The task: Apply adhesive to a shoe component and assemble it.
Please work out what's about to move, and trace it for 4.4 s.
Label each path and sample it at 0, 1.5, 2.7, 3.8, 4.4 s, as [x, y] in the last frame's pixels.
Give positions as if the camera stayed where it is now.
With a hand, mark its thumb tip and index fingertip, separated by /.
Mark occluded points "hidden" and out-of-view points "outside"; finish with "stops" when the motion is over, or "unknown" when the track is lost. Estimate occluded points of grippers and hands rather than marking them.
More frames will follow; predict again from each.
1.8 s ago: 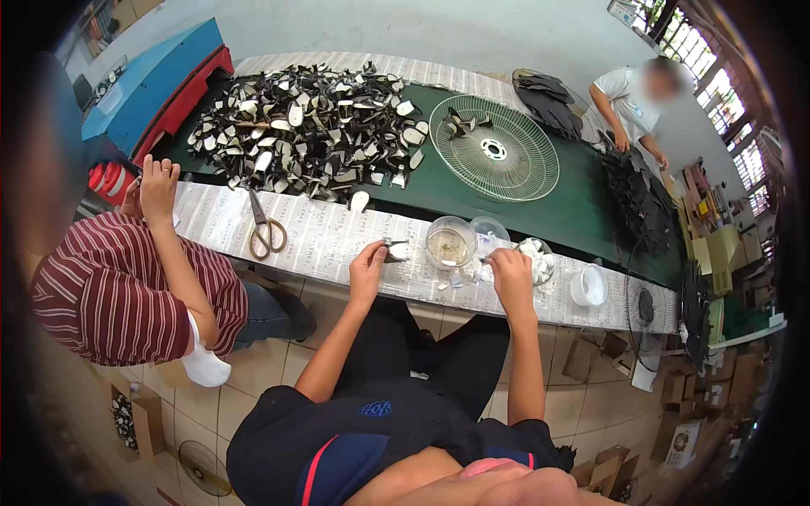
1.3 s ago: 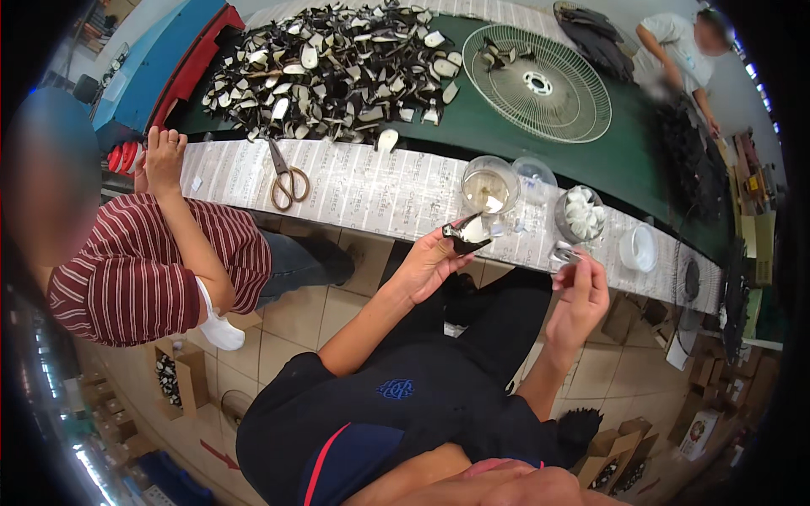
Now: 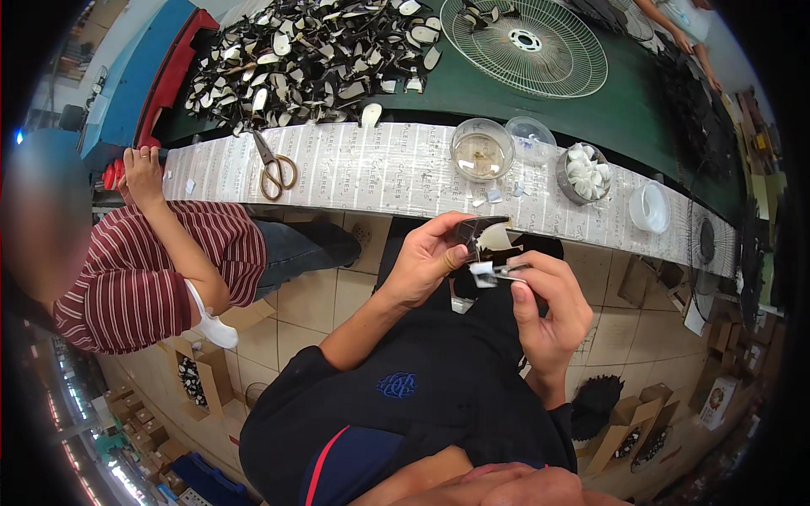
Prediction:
black and white shoe heel piece: [485, 237] [493, 241] [486, 241] [496, 245] [501, 248]
metal clip applicator with white swab: [495, 272] [549, 231] [505, 250] [544, 246] [528, 253]
left hand: [468, 249]/[475, 217] [476, 258]/[480, 229] [468, 241]/[479, 228] [468, 237]/[481, 227] [472, 238]/[485, 232]
right hand: [511, 282]/[520, 272] [555, 240]/[565, 236] [517, 262]/[528, 254] [552, 259]/[563, 255] [536, 266]/[548, 259]

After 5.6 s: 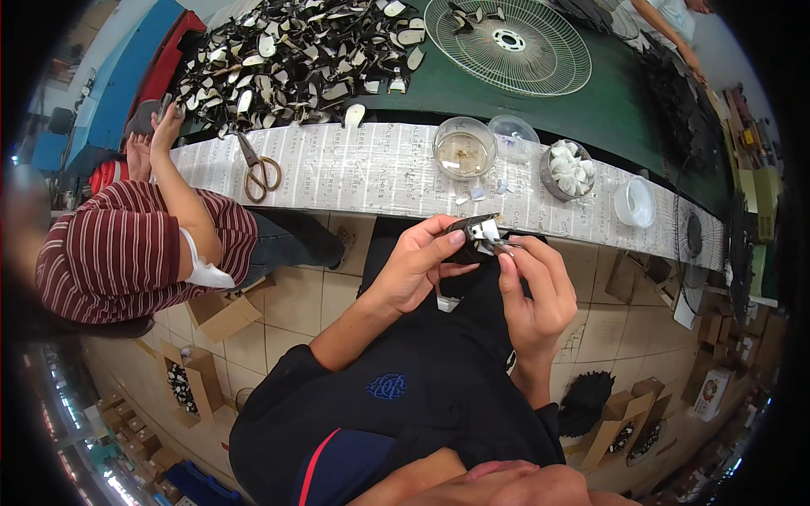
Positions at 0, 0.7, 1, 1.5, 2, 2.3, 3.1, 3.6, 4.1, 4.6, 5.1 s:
black and white shoe heel piece: [476, 237] [476, 238] [471, 234] [550, 45] stops
black and white shoe heel piece: hidden hidden hidden hidden hidden hidden [416, 98] [405, 198] [413, 154] [448, 166] [401, 193]
metal clip applicator with white swab: [499, 243] [531, 242] [569, 243] [582, 278] [584, 261] [525, 212] [554, 193] [569, 232] [562, 223] [546, 224] [525, 166]
left hand: [457, 233]/[468, 228] [455, 235]/[466, 228] [452, 230]/[464, 224] [479, 37]/[467, 12] [364, 81]/[367, 76] [374, 83]/[376, 77] [404, 93]/[414, 82] [383, 177]/[432, 182] [399, 129]/[440, 132] [426, 173]/[442, 155] [377, 200]/[393, 174]
right hand: [501, 258]/[516, 249] [534, 256]/[544, 250] [585, 253]/[584, 248] [595, 285]/[583, 287] [596, 271]/[586, 269] [551, 221]/[538, 223] [553, 201]/[542, 204] [585, 233]/[576, 235] [574, 235]/[567, 229] [563, 228]/[552, 222] [553, 170]/[540, 166]

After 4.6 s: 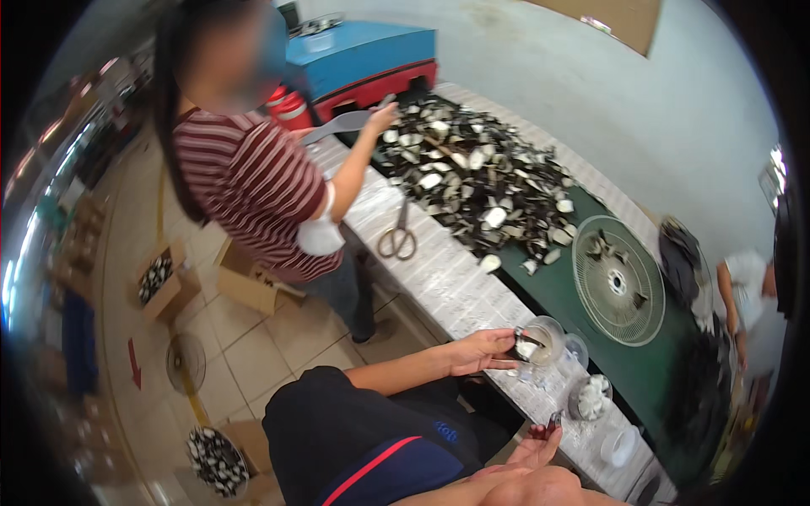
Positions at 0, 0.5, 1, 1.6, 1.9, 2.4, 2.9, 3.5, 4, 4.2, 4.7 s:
black and white shoe heel piece: [525, 345] [486, 340] [473, 352] [463, 351] [488, 355] [516, 370] [515, 365] [520, 367] stops
metal clip applicator with white swab: [552, 423] [569, 375] [553, 388] [535, 383] [541, 386] [534, 380] [526, 371] [545, 380] [540, 371] [543, 370] [551, 373]
left hand: [511, 339]/[526, 335] [470, 333]/[489, 324] [462, 347]/[478, 340] [445, 349]/[463, 339] [474, 349]/[493, 344] [510, 370]/[526, 363] [508, 366]/[523, 357] [514, 368]/[525, 359] [519, 372]/[531, 360] stops
right hand: [561, 431]/[556, 423] [584, 388]/[578, 381] [563, 398]/[561, 391] [544, 393]/[542, 387] [556, 395]/[554, 388] [531, 394]/[543, 387] [523, 387]/[535, 380] [548, 392]/[557, 386] [537, 385]/[549, 377] [538, 383]/[551, 376] [549, 382]/[560, 379]

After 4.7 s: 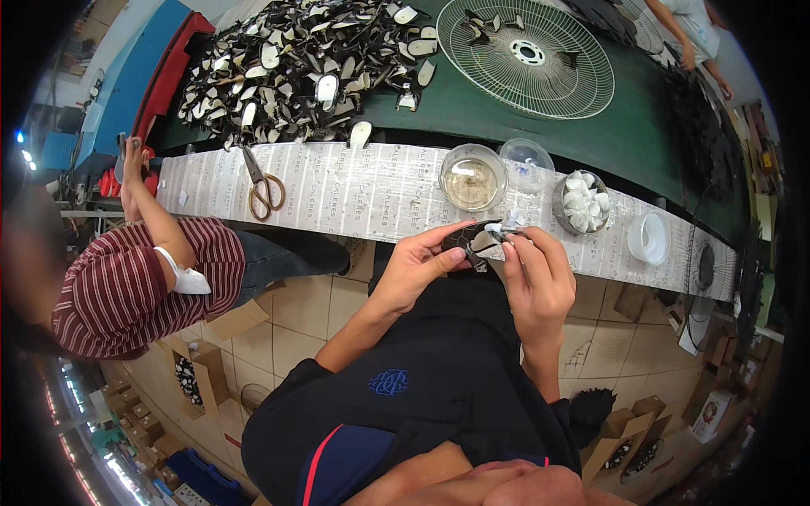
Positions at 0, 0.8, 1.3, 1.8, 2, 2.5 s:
metal clip applicator with white swab: [501, 234] [527, 231] [515, 239] [492, 242] [496, 239] [515, 230]
right hand: [508, 247]/[520, 238] [533, 240]/[543, 236] [529, 246]/[535, 242] [500, 253]/[510, 245] [504, 249]/[514, 242] [522, 240]/[531, 235]

